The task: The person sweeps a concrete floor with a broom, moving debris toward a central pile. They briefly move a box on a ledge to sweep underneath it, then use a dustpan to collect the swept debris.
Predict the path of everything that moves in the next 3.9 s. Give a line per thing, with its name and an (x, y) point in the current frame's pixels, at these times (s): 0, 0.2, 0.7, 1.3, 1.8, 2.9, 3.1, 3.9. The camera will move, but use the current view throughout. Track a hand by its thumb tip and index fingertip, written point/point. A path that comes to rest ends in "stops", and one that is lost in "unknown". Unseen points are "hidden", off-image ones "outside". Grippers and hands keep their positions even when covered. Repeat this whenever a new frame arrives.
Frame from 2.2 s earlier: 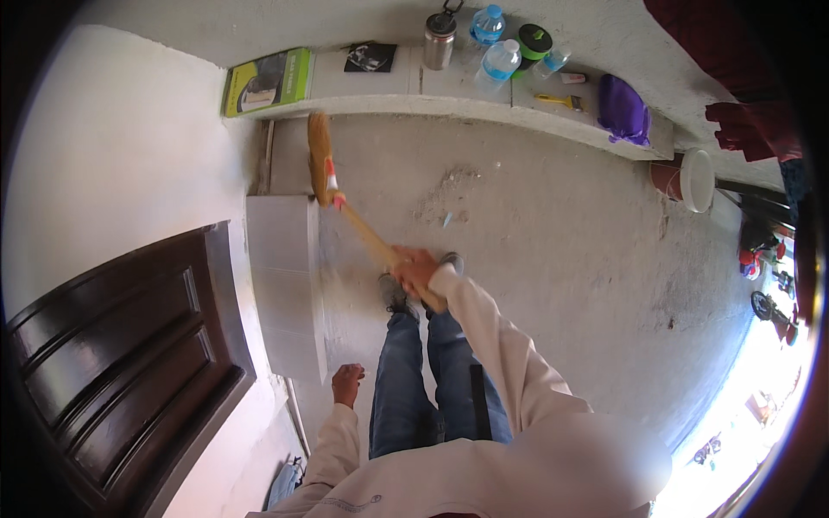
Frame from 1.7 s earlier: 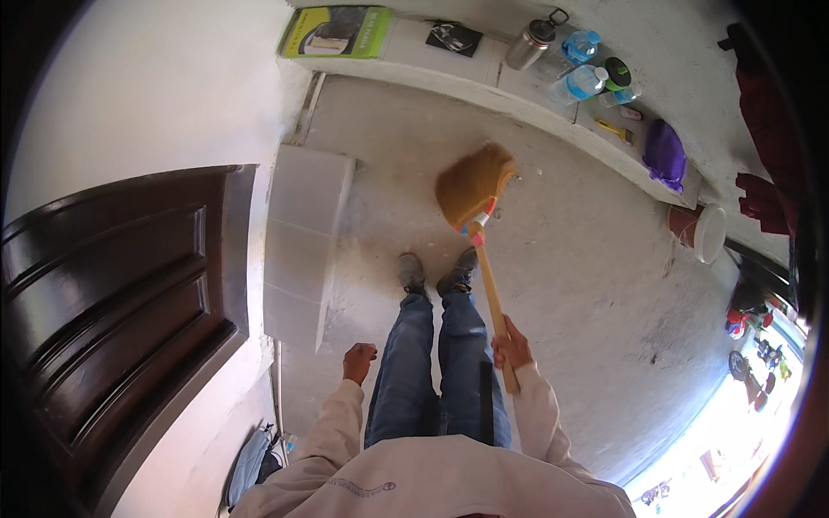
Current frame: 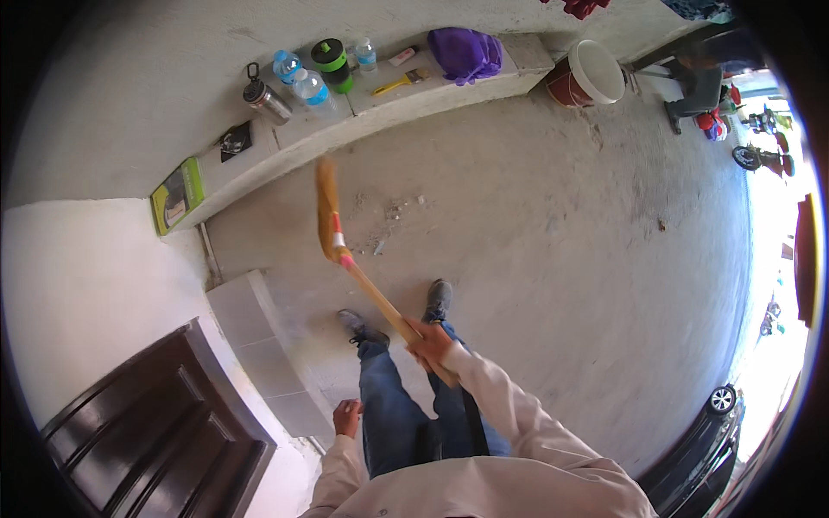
straw broom with wooden handle: (347, 262) (345, 224) (415, 270) (393, 354) (386, 430) (294, 277) (306, 307) (334, 335)
left hand: (356, 402)/(358, 404) (355, 393)/(356, 393) (368, 401)/(373, 403) (401, 416)/(405, 414) (413, 421)/(417, 411) (461, 464)/(466, 462) (464, 456)/(468, 453) (449, 463)/(454, 460)
right hand: (418, 361)/(413, 330) (396, 280)/(388, 268) (480, 341)/(478, 319) (506, 428)/(499, 390) (486, 472)/(474, 449) (362, 323)/(373, 325) (373, 343)/(386, 342) (422, 384)/(437, 388)

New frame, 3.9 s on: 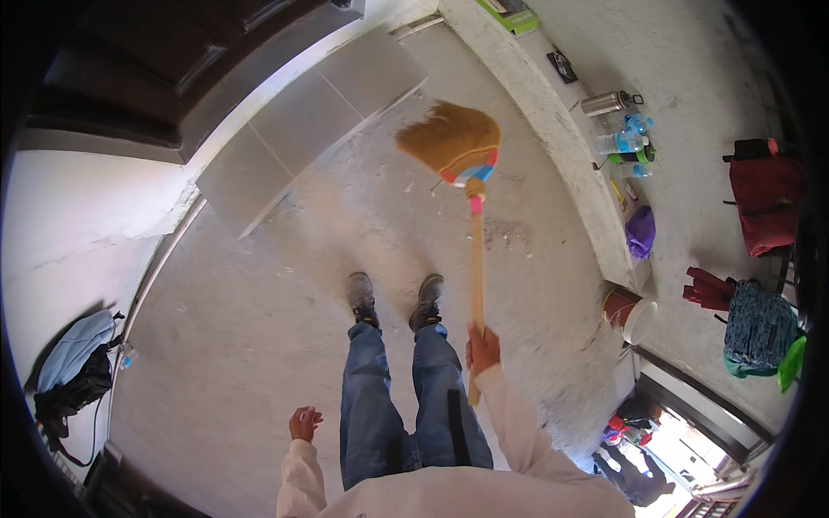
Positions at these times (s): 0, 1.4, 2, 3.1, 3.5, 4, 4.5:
straw broom with wooden handle: (477, 205) (428, 302) (251, 384) (236, 327) (198, 335) (204, 349) (222, 322)
left hand: (311, 408)/(313, 409) (292, 438)/(293, 438) (265, 407)/(281, 407) (268, 357)/(270, 360) (232, 358)/(234, 362) (235, 370)/(237, 372) (248, 344)/(251, 350)
right hand: (471, 322)/(471, 339) (450, 426)/(451, 429) (325, 478)/(330, 469) (285, 434)/(293, 419) (260, 431)/(262, 412) (262, 442)/(261, 423) (265, 422)/(270, 404)

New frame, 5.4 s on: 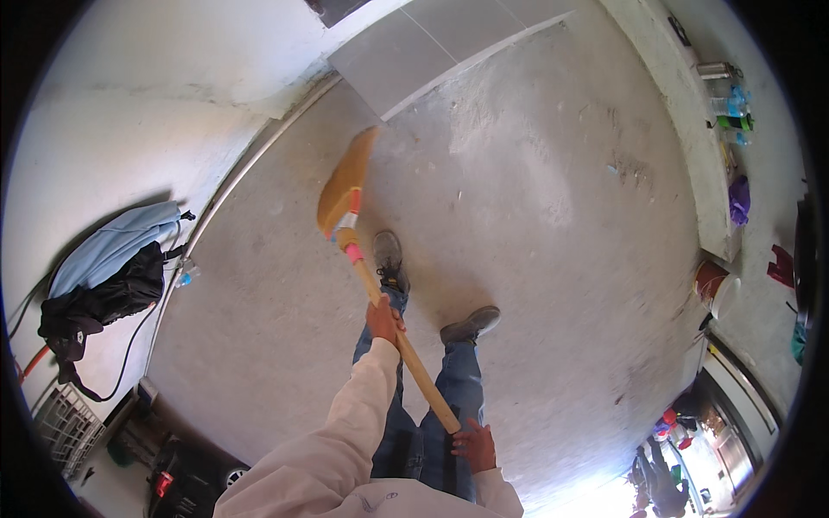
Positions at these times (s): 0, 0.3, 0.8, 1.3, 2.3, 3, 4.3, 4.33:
straw broom with wooden handle: (354, 253) (331, 183) (388, 255) (332, 191) (384, 237) (575, 276) (608, 293) (605, 290)
left hand: (384, 293)/(386, 299) (360, 212)/(363, 223) (411, 296)/(414, 302) (362, 226)/(368, 237) (321, 329)/(323, 329) (389, 386)/(387, 382) (380, 393)/(378, 392) (378, 390)/(375, 390)
right hand: (489, 425)/(467, 421) (477, 431)/(454, 429) (487, 405)/(459, 405) (386, 280)/(379, 274) (419, 306)/(415, 288) (601, 373)/(602, 347) (613, 398)/(610, 371) (608, 399)/(605, 371)

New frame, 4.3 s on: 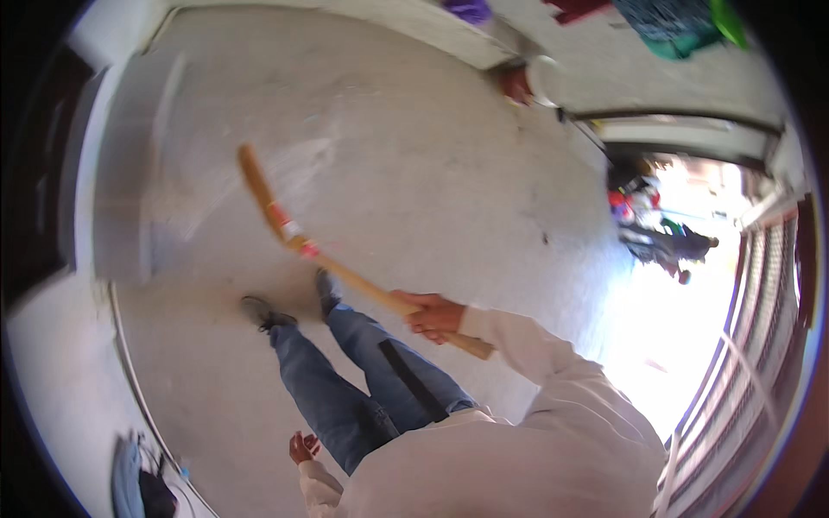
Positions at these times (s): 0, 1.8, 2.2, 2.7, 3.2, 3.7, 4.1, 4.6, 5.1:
straw broom with wooden handle: (310, 250) (238, 270) (207, 247) (249, 219) (245, 222) (328, 185) (318, 197) (301, 106) (188, 105)
left hand: (295, 432)/(298, 432) (253, 334)/(264, 334) (252, 343)/(264, 344) (247, 347)/(258, 348) (260, 340)/(270, 343) (283, 301)/(289, 305) (355, 205)/(359, 215) (321, 147)/(304, 148) (205, 147)/(193, 138)
right hand: (410, 319)/(397, 293) (335, 293)/(320, 279) (265, 254)/(261, 252) (340, 256)/(331, 242) (314, 243)/(304, 239) (426, 243)/(410, 227) (465, 286)/(434, 276) (338, 227)/(340, 248) (195, 186)/(193, 210)

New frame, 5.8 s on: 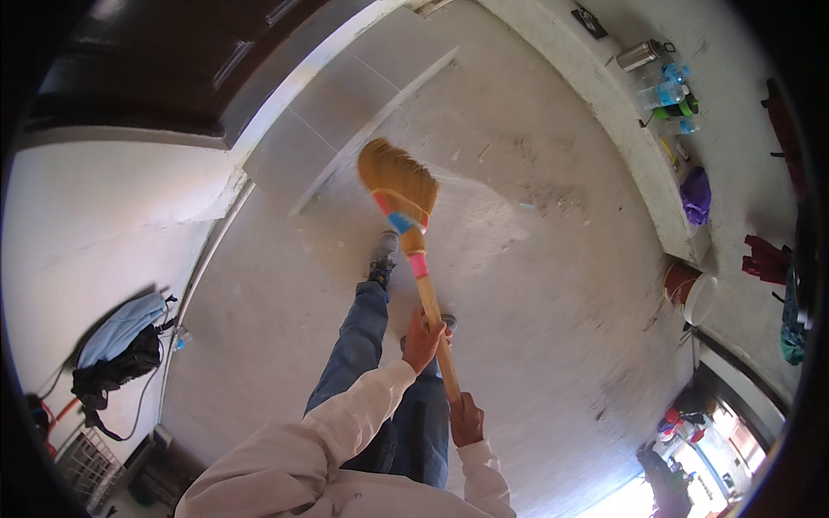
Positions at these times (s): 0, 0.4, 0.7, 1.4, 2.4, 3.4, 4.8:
straw broom with wooden handle: (418, 265) (378, 288) (377, 250) (373, 252) (378, 277) (398, 235) (369, 251)
left hand: (441, 321)/(434, 310) (411, 292)/(418, 300) (412, 255)/(415, 261) (406, 273)/(407, 280) (406, 300)/(407, 309) (420, 261)/(420, 268) (394, 282)/(393, 279)
right hand: (453, 395)/(455, 398) (471, 355)/(476, 339) (468, 299)/(471, 284) (446, 337)/(455, 330) (444, 382)/(444, 363) (453, 347)/(453, 322) (425, 351)/(422, 325)

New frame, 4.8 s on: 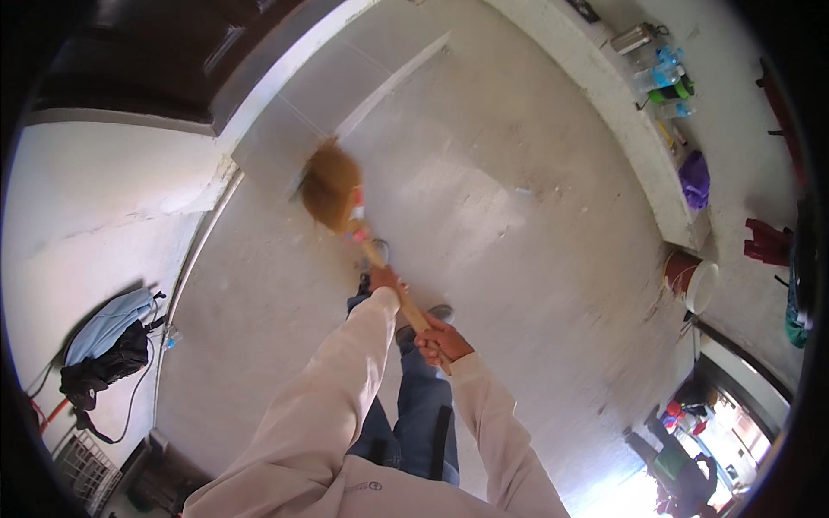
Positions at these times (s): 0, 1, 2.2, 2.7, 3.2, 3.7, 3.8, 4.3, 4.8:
straw broom with wooden handle: (361, 234) (377, 230) (394, 236) (499, 269) (398, 311) (523, 278) (531, 273) (513, 239) (516, 170)
left hand: (388, 269)/(387, 266) (399, 282)/(390, 271) (404, 307)/(405, 291) (493, 324)/(482, 319) (269, 349)/(269, 347) (298, 371)/(297, 368) (292, 370)/(291, 367) (267, 358)/(269, 361) (248, 185)/(250, 189)
right hand: (422, 339)/(419, 312) (403, 379)/(411, 351) (422, 337)/(422, 315) (507, 399)/(515, 368) (429, 400)/(428, 374) (542, 369)/(542, 349) (550, 367)/(551, 346) (523, 400)/(531, 367) (504, 285)/(503, 265)

